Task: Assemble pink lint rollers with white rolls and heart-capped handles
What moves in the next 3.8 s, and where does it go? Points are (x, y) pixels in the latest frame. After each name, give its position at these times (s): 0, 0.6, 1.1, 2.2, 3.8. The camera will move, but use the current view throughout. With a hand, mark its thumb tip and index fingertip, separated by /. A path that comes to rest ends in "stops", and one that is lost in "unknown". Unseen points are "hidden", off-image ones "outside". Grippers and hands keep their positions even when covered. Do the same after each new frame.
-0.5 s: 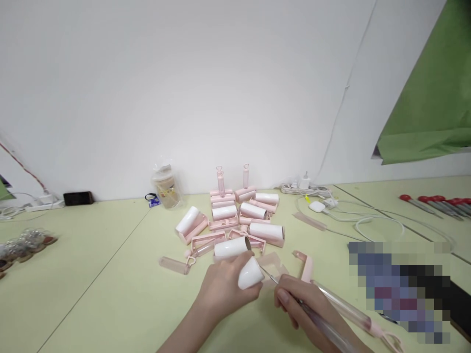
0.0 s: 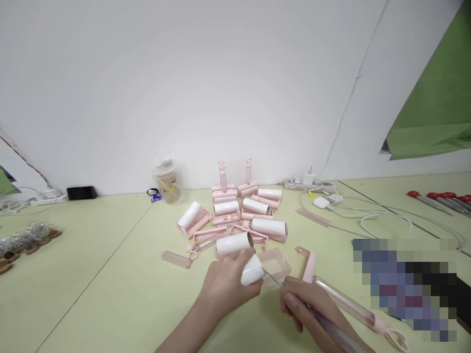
clear-handled screwdriver: (316, 315) (317, 313) (326, 242) (334, 265) (334, 289)
white lint roll: (250, 271) (250, 273) (272, 250) (275, 259) (268, 260)
pink roller frame: (308, 267) (308, 267) (308, 267) (304, 276) (221, 276)
translucent roller cover: (274, 264) (274, 264) (274, 264) (277, 279) (266, 276)
clear heart-capped handle: (352, 307) (352, 307) (352, 307) (351, 306) (311, 283)
left hand: (255, 279)/(256, 254) (252, 280)/(255, 258) (284, 261)/(279, 241) (287, 279)/(278, 244) (218, 282)/(223, 275)
right hand: (285, 292)/(289, 319) (284, 288)/(291, 315) (292, 226)/(300, 240) (326, 271)/(324, 263) (320, 301)/(305, 277)

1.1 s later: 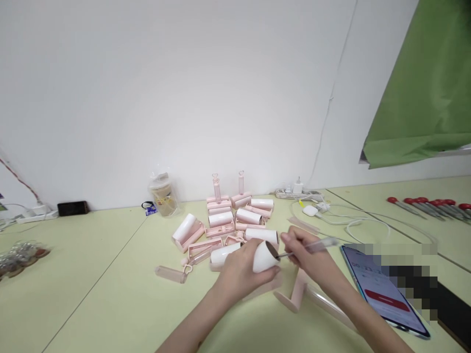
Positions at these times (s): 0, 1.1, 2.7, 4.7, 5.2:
clear-handled screwdriver: (309, 247) (321, 270) (320, 293) hidden hidden
white lint roll: (263, 258) (268, 267) (260, 268) stops
pink roller frame: (297, 290) (296, 283) (216, 288) (211, 281) (211, 281)
clear heart-capped handle: (331, 309) (338, 310) (299, 289) hidden (216, 306)
left hand: (274, 269)/(269, 249) (279, 287)/(270, 252) (213, 295)/(218, 287) unknown
right hand: (279, 234)/(287, 247) (314, 276)/(312, 269) (308, 306)/(294, 283) unknown

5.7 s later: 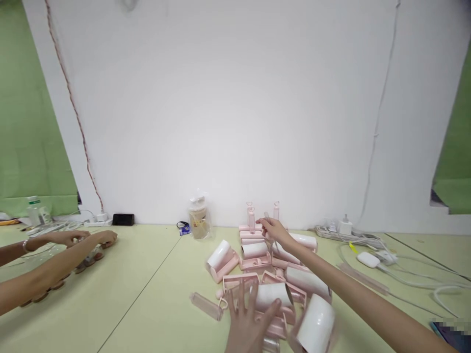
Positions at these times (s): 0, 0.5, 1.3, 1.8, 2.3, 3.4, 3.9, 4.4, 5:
clear-handled screwdriver: hidden (269, 235) hidden hidden outside (414, 316) (409, 284) (408, 334) outside
white lint roll: (272, 295) (269, 281) (265, 274) (264, 258) (269, 255) stops
white lint roll: (315, 324) (315, 324) (315, 324) (315, 324) (321, 322) (288, 275) stops
pink roller frame: (271, 322) (272, 304) hidden hidden (260, 266) stops
translucent roller cover: (296, 338) (296, 338) (296, 338) (296, 338) (325, 341) hidden hidden hidden hidden
pink roller frame: (252, 234) (252, 234) (252, 229) (274, 223) outside (330, 325) (318, 277) (324, 346) outside
white lint roll: hidden hidden hidden (276, 231) hidden (336, 341) (320, 345) (304, 348) outside
translucent roller cover: hidden hidden hidden (276, 233) hidden (324, 345) (317, 337) (324, 334) (333, 330)
clear heart-capped handle: (251, 218) (251, 218) (251, 211) (289, 196) (403, 345) (385, 311) (386, 280) (374, 318) outside
pink lint roller with cover: (249, 227) (249, 227) (247, 222) (270, 207) outside (313, 293) stops
left hand: outside/(273, 301) (284, 323)/(279, 283) (266, 297)/(269, 273) (272, 290)/(268, 261) (294, 328)/(285, 278) outside/(304, 320) outside/(287, 298) (302, 316)/(327, 345) outside
right hand: (255, 222)/(254, 221) (259, 218)/(258, 220) (247, 213)/(249, 211) (275, 195)/(276, 192) (374, 344)/(375, 344) (363, 294)/(383, 297) (369, 259)/(392, 266) (398, 333)/(359, 304) outside

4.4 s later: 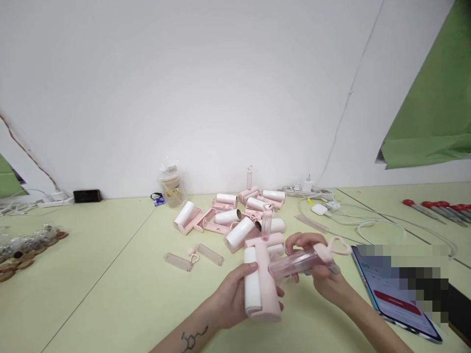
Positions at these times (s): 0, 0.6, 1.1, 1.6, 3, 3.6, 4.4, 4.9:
clear-handled screwdriver: (330, 264) (335, 314) (314, 313) (300, 312) (294, 317) (316, 278) (261, 257) (325, 278)
pink roller frame: (266, 281) (276, 305) (281, 316) (285, 310) (307, 268) (307, 268) (307, 268) (300, 277)
white lint roll: (252, 284) (257, 302) (262, 311) (254, 292) (241, 280) (259, 271) (231, 234) (257, 288)
translucent roller cover: (269, 272) (275, 269) (275, 269) (275, 269) (275, 269) (275, 269) (275, 269) (263, 297)
clear heart-capped handle: (305, 259) (299, 327) hidden hidden (360, 304) (360, 304) (360, 304) (335, 291)
left hand: (255, 261)/(273, 278) (273, 320)/(273, 284) (280, 330)/(280, 294) (265, 274)/(255, 266) (244, 287)/(245, 266) (268, 283)/(263, 261) (249, 240)/(227, 217) (257, 308)/(257, 271)
right hand: (323, 264)/(300, 246) (316, 297)/(317, 325) unknown

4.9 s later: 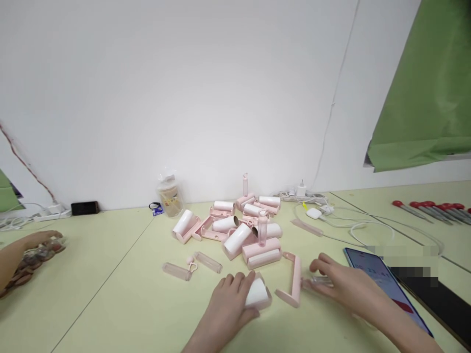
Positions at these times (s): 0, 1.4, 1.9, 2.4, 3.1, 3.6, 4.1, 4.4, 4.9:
clear-handled screwdriver: (321, 280) hidden (311, 314) (336, 298) hidden hidden (256, 269) (289, 193) hidden
pink roller frame: (294, 279) hidden (248, 282) (244, 284) (244, 284) (244, 284) (244, 284) (240, 274) (235, 254)
white lint roll: (254, 293) (201, 269) stops
translucent roller cover: (261, 303) (203, 281) stops
clear heart-capped handle: (324, 290) hidden (282, 301) (265, 296) (263, 318) hidden hidden hidden hidden

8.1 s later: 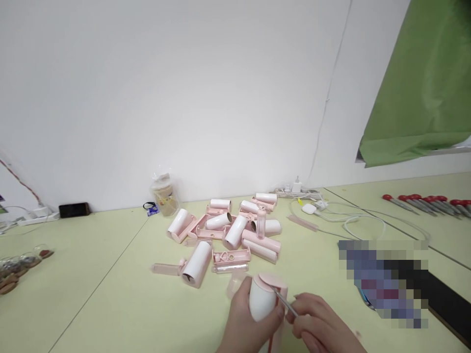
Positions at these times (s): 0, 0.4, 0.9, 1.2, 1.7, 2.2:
clear-handled screwdriver: (290, 308) (320, 310) (322, 312) (323, 306) (330, 271) (335, 279)
pink roller frame with heart-capped handle: (278, 306) (297, 284) (301, 291) (302, 287) (310, 261) (292, 266)
white lint roll: (261, 302) (275, 281) (278, 286) (278, 285) (238, 262) (246, 266)
left hand: (283, 303)/(272, 295) (294, 268)/(280, 257) (287, 269)/(277, 266) (286, 267)/(281, 265) (247, 244)/(240, 243) (253, 274)/(247, 250)
right hand: (299, 326)/(296, 336) (305, 294)/(296, 291) (307, 282)/(298, 286) (308, 276)/(299, 282) (313, 252)/(311, 256) (307, 263)/(306, 274)

